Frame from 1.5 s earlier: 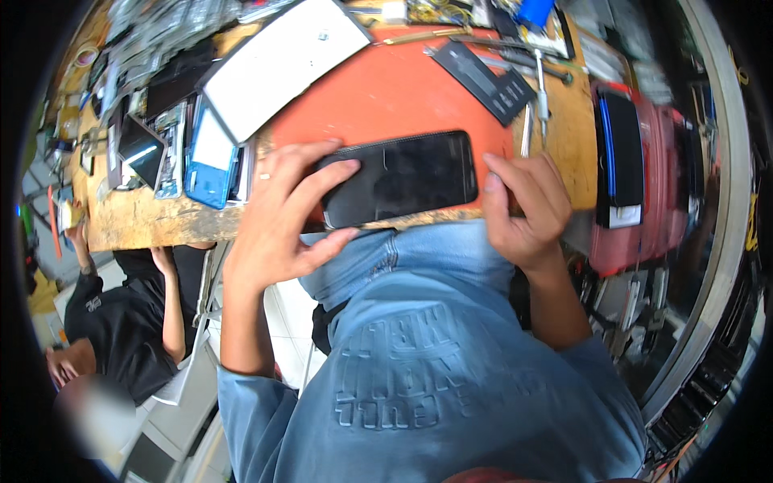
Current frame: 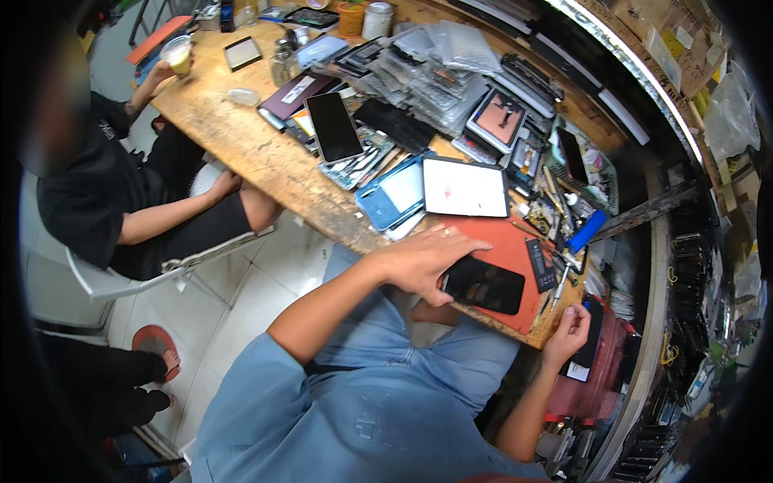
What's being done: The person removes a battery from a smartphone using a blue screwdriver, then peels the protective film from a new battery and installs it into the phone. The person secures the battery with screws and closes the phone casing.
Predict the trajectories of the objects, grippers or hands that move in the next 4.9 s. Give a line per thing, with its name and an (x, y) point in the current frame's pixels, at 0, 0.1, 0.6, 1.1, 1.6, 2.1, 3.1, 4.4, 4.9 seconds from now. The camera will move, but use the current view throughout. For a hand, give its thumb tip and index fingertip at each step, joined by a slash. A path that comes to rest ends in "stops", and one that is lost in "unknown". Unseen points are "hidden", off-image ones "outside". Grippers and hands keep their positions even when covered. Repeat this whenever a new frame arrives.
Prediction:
black smartphone: (483, 285) (483, 285) (481, 281) (487, 279) (484, 283) (479, 280) (467, 275) (463, 275) (456, 275)
left hand: (445, 298)/(488, 244) (446, 297)/(489, 243) (445, 298)/(480, 243) (448, 295)/(484, 240) (445, 298)/(481, 243) (432, 299)/(474, 232) (422, 289)/(456, 209) (418, 296)/(454, 221) (407, 289)/(451, 225)
right hand: (568, 306)/(569, 304) (567, 304)/(568, 301) (553, 309)/(555, 302) (558, 305)/(559, 301) (560, 311)/(561, 306) (553, 311)/(556, 307) (545, 304)/(549, 300) stops

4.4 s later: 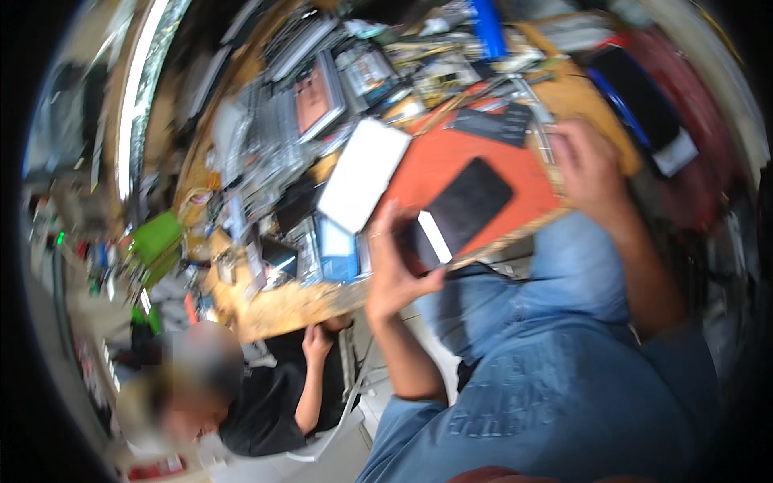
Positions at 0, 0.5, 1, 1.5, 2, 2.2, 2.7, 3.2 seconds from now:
left hand: (445, 272)/(389, 201) (436, 274)/(389, 209) (429, 274)/(396, 213) (389, 233)/(381, 213) (390, 234)/(369, 214) (392, 231)/(371, 211) (383, 232)/(374, 210) (391, 227)/(385, 205)
right hand: (554, 141)/(553, 132) (551, 145)/(549, 135) (561, 143)/(555, 133) (511, 186)/(498, 180) (507, 187)/(494, 174) (502, 190)/(491, 179) (546, 103)/(539, 92) (504, 176)/(492, 170)

